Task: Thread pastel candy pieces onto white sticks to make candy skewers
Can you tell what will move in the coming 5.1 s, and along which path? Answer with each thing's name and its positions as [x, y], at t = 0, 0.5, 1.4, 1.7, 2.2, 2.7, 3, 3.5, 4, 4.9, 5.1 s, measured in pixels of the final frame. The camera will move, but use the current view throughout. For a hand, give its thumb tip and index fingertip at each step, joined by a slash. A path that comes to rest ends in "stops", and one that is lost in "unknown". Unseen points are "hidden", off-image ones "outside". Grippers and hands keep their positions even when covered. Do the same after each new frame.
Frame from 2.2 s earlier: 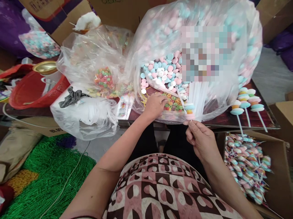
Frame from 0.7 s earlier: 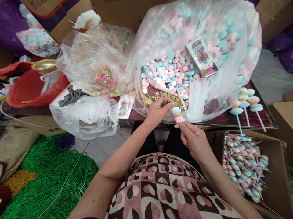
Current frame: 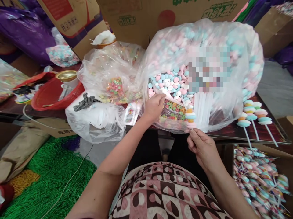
candy skewer on white stick: [191, 120] [189, 122] [187, 124] [190, 113] [187, 106] [188, 106] [185, 108] [188, 105] [185, 107] [182, 127] [182, 127]
orange candy ring: [190, 111] [187, 113] [184, 114] [188, 102] [185, 97] [186, 97] [183, 97] [185, 94] [182, 97] [176, 119] [176, 120]
pink macaron candy: hidden hidden [153, 100] [165, 107] [181, 119] [180, 118] [177, 116] [178, 117] [177, 119] [173, 114] [173, 114]
left hand: [163, 99]/[167, 97] [150, 101]/[152, 100] [153, 100]/[155, 100] [170, 105]/[167, 105] [181, 115]/[183, 113] [184, 120]/[184, 112] [180, 119]/[183, 114] [180, 118]/[182, 114] [182, 118]/[182, 114] [174, 112]/[176, 108] [174, 114]/[176, 108]
right hand: [188, 130]/[186, 133] [188, 132]/[183, 134] [187, 132]/[183, 134] [185, 123]/[183, 124] [181, 119]/[182, 117] [182, 116]/[184, 121] [184, 116]/[182, 121] [181, 116]/[181, 117] [180, 118]/[181, 119] [188, 138]/[182, 139] [188, 138]/[182, 140]

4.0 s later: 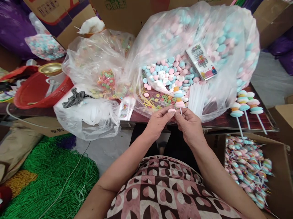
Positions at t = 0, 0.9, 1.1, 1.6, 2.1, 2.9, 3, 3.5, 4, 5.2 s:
candy skewer on white stick: [179, 100] [177, 120] [176, 120] [176, 119] [173, 118] [174, 120] [177, 119] [246, 105] [246, 104] hidden
orange candy ring: [176, 89] [171, 112] [171, 113] [172, 112] [171, 112] [172, 113] [172, 112] hidden hidden hidden
pink macaron candy: [172, 112] [167, 107] [167, 108] [169, 108] [169, 108] [173, 108] [173, 106] hidden hidden hidden
left hand: [176, 111]/[177, 107] [169, 105]/[170, 101] [168, 107]/[171, 101] [169, 108]/[174, 103] [169, 109]/[175, 104] [174, 103]/[174, 101] [172, 103]/[172, 96] [153, 99]/[157, 95] [154, 101]/[158, 99] [153, 102]/[157, 100]
right hand: [174, 111]/[175, 112] [182, 130]/[176, 132] [182, 130]/[176, 133] [180, 129]/[173, 130] [174, 127]/[169, 130] [179, 128]/[173, 132] [185, 127]/[177, 131] [248, 111]/[239, 111] [242, 113]/[241, 105] [201, 108]/[199, 106]

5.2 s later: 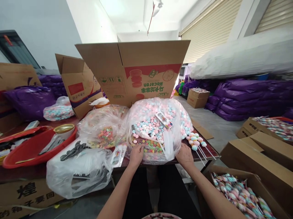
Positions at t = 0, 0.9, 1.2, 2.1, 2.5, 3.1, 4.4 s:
left hand: [142, 147]/[146, 145] [142, 146]/[145, 145] [141, 146]/[145, 145] [142, 146]/[145, 145] [144, 147]/[147, 146] [148, 152]/[150, 151] [147, 151]/[150, 149]

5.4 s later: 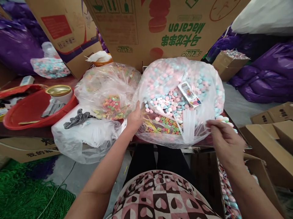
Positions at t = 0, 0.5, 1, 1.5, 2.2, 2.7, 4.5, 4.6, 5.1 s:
white stick: hidden [175, 126] [176, 121] [176, 121] [178, 124] [178, 123] hidden [175, 129] [173, 133]
pink macaron candy: hidden hidden hidden [153, 116] [155, 116] [156, 116] [162, 121] [163, 121] [158, 122]
left hand: [140, 113]/[137, 102] [136, 118]/[137, 107] [159, 122]/[157, 122] [154, 118]/[153, 119] [154, 117]/[155, 117] [156, 116]/[156, 116] [165, 120]/[163, 120] [165, 121]/[165, 119] [161, 120]/[161, 120]
right hand: [209, 127]/[206, 122] [174, 126]/[175, 126] [175, 123]/[177, 123] [176, 122]/[177, 123] [175, 124]/[178, 126] [176, 121]/[177, 123] unknown

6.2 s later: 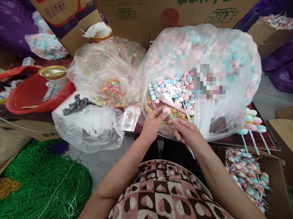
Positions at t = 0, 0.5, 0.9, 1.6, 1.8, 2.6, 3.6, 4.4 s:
white stick: [182, 136] [183, 138] [184, 139] [180, 135] [185, 128] [194, 122] [182, 131] [182, 131]
pink macaron candy: [167, 111] [166, 111] [167, 113] [172, 117] [181, 118] [193, 116] [177, 122] [177, 123]
left hand: [169, 111]/[167, 106] [168, 111]/[168, 106] [167, 115]/[171, 109] [171, 119]/[174, 114] [175, 120]/[179, 113] [167, 110]/[169, 110] [168, 109]/[167, 108] [170, 110]/[169, 108]
right hand: [172, 121]/[167, 122] [172, 122]/[167, 125] [172, 122]/[167, 125] [173, 125]/[171, 130] [181, 121]/[178, 125] [192, 120]/[187, 123] [177, 128]/[174, 133] [179, 129]/[175, 133]

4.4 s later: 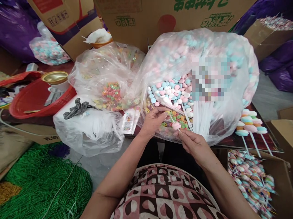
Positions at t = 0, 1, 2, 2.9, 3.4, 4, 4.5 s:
white stick: [181, 133] [177, 134] [187, 122] [184, 118] [183, 120] [184, 122] [189, 129]
pink macaron candy: [176, 125] [172, 126] [186, 115] [183, 111] [182, 113] [182, 113] [187, 116]
green candy ring: [168, 113] [167, 112] [186, 110] [182, 106] [182, 108] [181, 108] [186, 110]
pink candy piece: hidden hidden hidden [163, 109] [169, 117] hidden hidden
blue macaron candy: hidden hidden hidden hidden [175, 119] [174, 120] [167, 117]
left hand: [168, 112]/[167, 110] [166, 113]/[168, 110] [153, 101]/[154, 100] [165, 108]/[162, 109] [168, 115]/[166, 114] [177, 121]/[177, 115] [170, 114]/[170, 111]
right hand: [177, 131]/[174, 135] [173, 132]/[170, 135] [183, 118]/[180, 121] [178, 116]/[176, 117] [175, 119]/[176, 118] [173, 121]/[173, 118] [183, 123]/[177, 124]

